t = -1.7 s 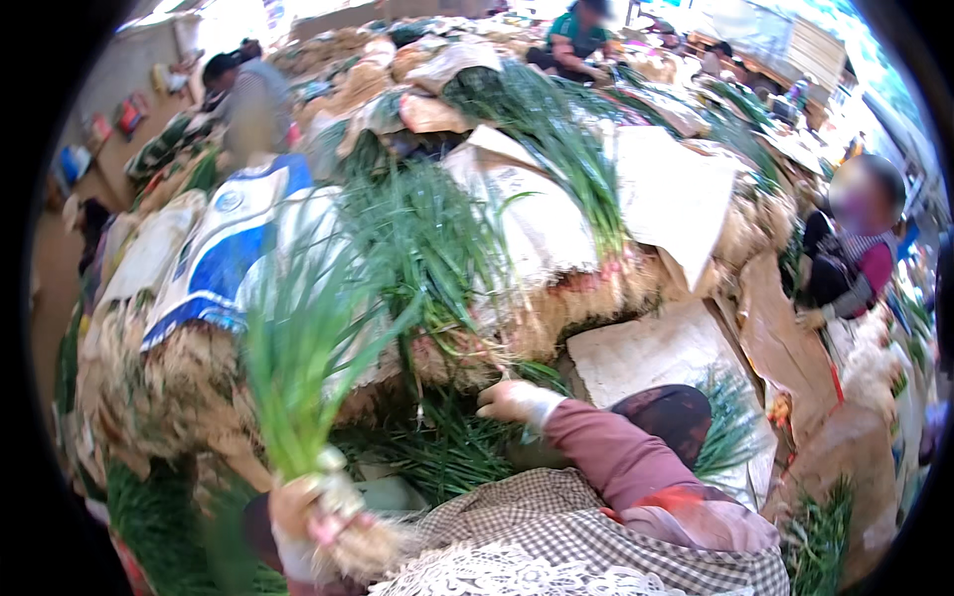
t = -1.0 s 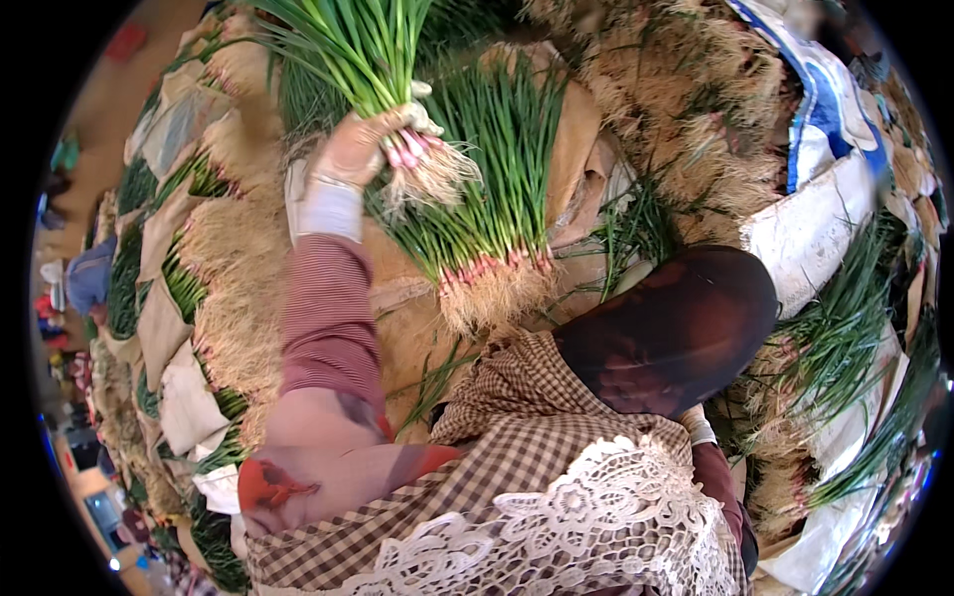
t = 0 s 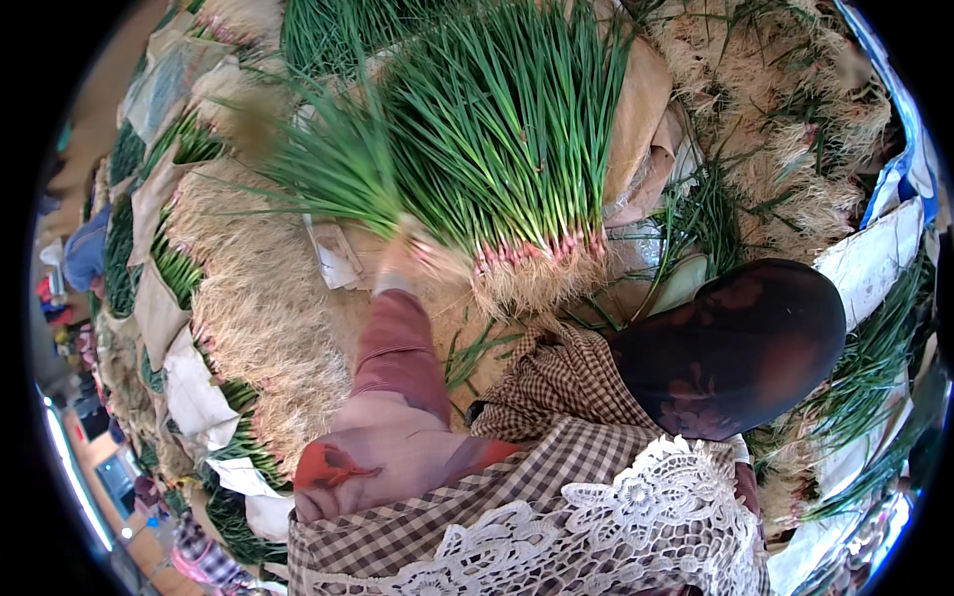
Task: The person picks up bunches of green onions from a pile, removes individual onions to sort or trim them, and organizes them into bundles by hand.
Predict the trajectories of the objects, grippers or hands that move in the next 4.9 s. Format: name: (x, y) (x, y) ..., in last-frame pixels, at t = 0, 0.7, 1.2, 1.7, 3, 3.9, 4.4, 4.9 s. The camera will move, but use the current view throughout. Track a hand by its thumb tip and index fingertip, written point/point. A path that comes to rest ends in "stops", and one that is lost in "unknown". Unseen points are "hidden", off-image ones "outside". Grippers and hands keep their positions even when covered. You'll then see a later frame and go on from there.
bunch of green onions: (370, 201) (429, 182) hidden hidden hidden hidden hidden hidden
bunch of green onions: hidden hidden hidden hidden (849, 381) (841, 368) (861, 335) (837, 327)
left hand: (420, 217)/(422, 223) (438, 197)/(443, 203) (408, 112)/(387, 111) (862, 361)/(861, 369) (830, 404)/(822, 411) (830, 397)/(823, 401) (851, 358)/(846, 368) (821, 367)/(812, 384)
right hand: (686, 406)/(687, 405) (697, 409)/(696, 409) (735, 401)/(736, 396) (796, 424)/(792, 426) (811, 438)/(802, 435) (828, 428)/(822, 420) (740, 409)/(745, 399) (829, 465)/(826, 457)

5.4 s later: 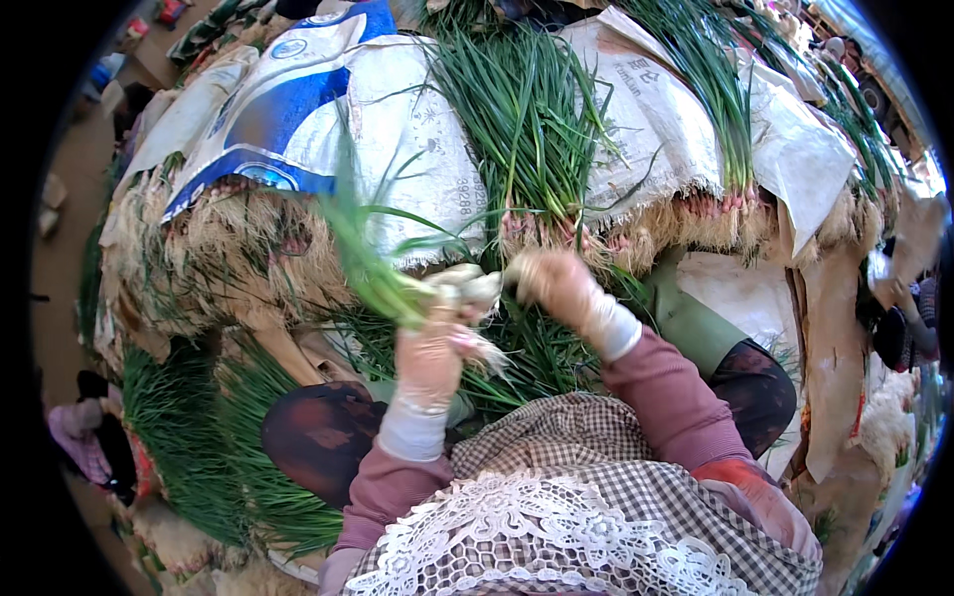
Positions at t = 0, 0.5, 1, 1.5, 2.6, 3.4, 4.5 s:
bunch of green onions: (385, 286) (386, 281) (397, 288) (421, 286) (415, 277) (447, 287) (447, 285)
left hand: (448, 294)/(465, 276) (457, 295)/(477, 291) (453, 293)/(472, 288) (473, 300)/(497, 295) (465, 297)/(484, 297) (494, 305)/(504, 300) (497, 306)/(515, 310)
right hand: (510, 276)/(509, 278) (506, 259)/(513, 261) (537, 236)/(547, 234) (567, 236)/(562, 230) (571, 207)/(583, 207) (505, 308)/(509, 297) (505, 296)/(504, 308)

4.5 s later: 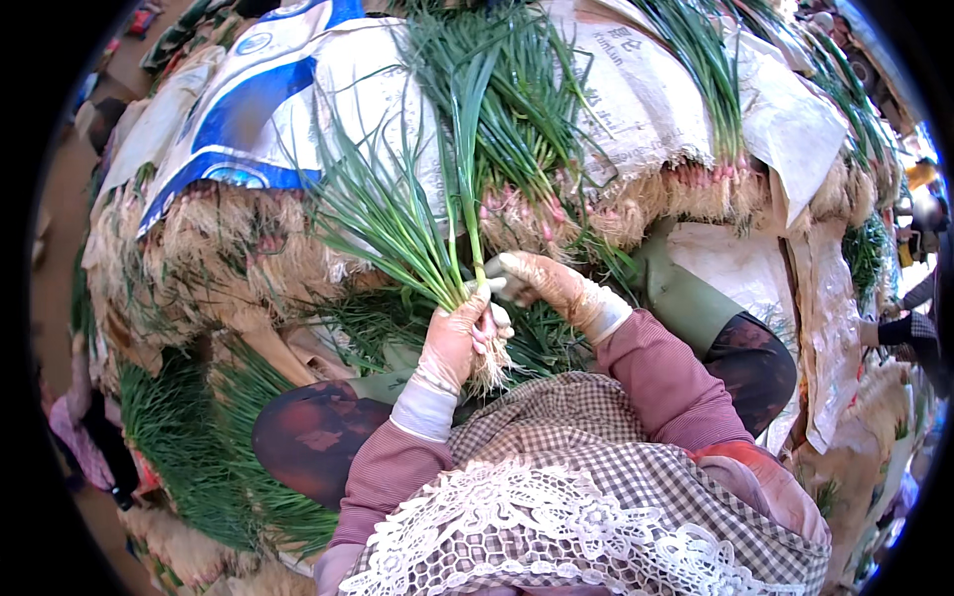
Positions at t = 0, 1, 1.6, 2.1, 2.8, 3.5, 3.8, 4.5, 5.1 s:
bunch of green onions: (432, 268) (407, 258) (449, 272) (456, 270) (467, 259) (423, 216) (436, 233) (481, 237) (549, 197)
single green onion: hidden hidden hidden hidden (508, 197) (257, 521) hidden hidden hidden
left hand: (486, 287)/(505, 290) (462, 283)/(480, 289) (501, 298)/(511, 304) (512, 298)/(529, 291) (511, 288)/(519, 282) (516, 262)/(522, 262) (499, 277)/(508, 271) (533, 308)/(524, 315) (519, 362)/(484, 334)
right hand: (495, 276)/(494, 288) (579, 196)/(575, 194) (497, 267)/(503, 274) (513, 240)/(497, 262) (505, 222)/(506, 226) (268, 508)/(256, 484) (291, 224)/(286, 213) (465, 264)/(469, 241) (536, 207)/(536, 190)

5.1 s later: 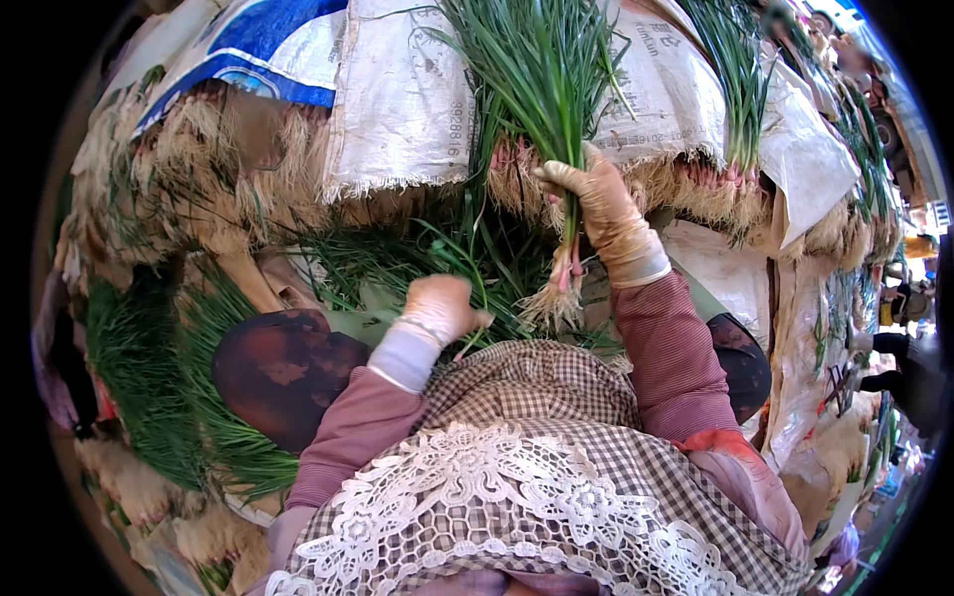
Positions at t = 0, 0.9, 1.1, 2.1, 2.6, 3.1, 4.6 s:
bunch of green onions: (563, 156) (478, 206) (475, 204) (490, 201) (495, 204) (494, 200) (447, 196)
left hand: (499, 319)/(466, 286) (506, 244)/(514, 243) (506, 241)/(515, 242) (510, 252)/(514, 256) (517, 245)/(532, 252) (510, 248)/(540, 263) (480, 225)/(479, 261)
right hand: (549, 162)/(551, 147) (524, 207)/(534, 196) (527, 205)/(535, 197) (517, 218)/(535, 230) (554, 243)/(565, 247) (512, 198)/(482, 191) (490, 204)/(502, 213)

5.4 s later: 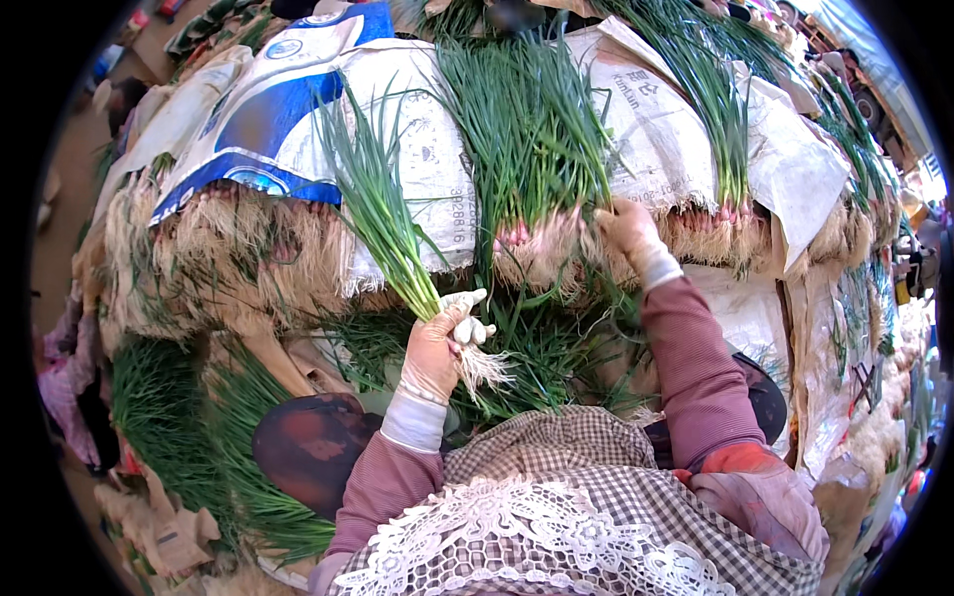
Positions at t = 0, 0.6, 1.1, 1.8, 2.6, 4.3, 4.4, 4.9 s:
bunch of green onions: (405, 268) (440, 288) (443, 289) (461, 289) (452, 302) (433, 293) (439, 297) (443, 304)
left hand: (460, 304)/(477, 294) (489, 319)/(503, 314) (484, 309)/(491, 327) (506, 317)/(522, 316) (496, 339)/(510, 357) (485, 320)/(502, 323) (493, 325)/(513, 329) (498, 328)/(519, 329)
right hand: (599, 212)/(602, 212) (504, 327)/(505, 327) (516, 264)/(514, 268) (511, 333)/(502, 340) (510, 290)/(519, 296) (486, 285)/(485, 291) (503, 267)/(503, 277) (536, 264)/(532, 284)

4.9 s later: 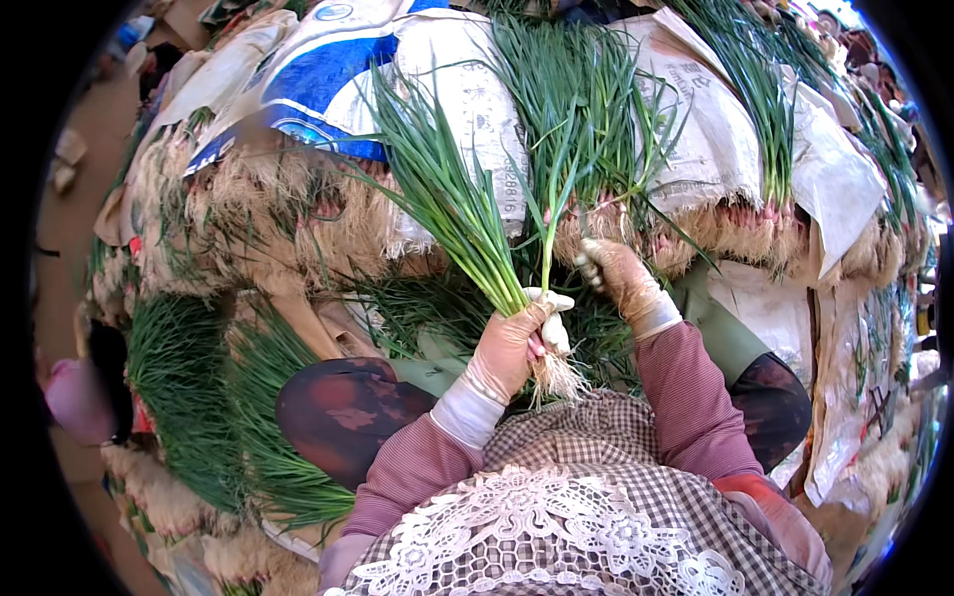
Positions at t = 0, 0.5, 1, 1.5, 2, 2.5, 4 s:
bunch of green onions: (492, 271) (488, 284) (427, 256) (441, 262) (424, 264) (418, 267) (452, 261)
left hand: (547, 299)/(566, 302) (554, 319)/(566, 284) (503, 278)/(514, 282) (512, 285)/(524, 282) (489, 278)/(501, 276) (492, 278)/(504, 276) (517, 283)/(528, 278)
right hand: (582, 242)/(577, 261) (551, 332)/(569, 329) (609, 197)/(611, 199) (575, 289)/(567, 285) (627, 231)/(632, 230) (552, 262)/(561, 242) (668, 179)/(668, 186)

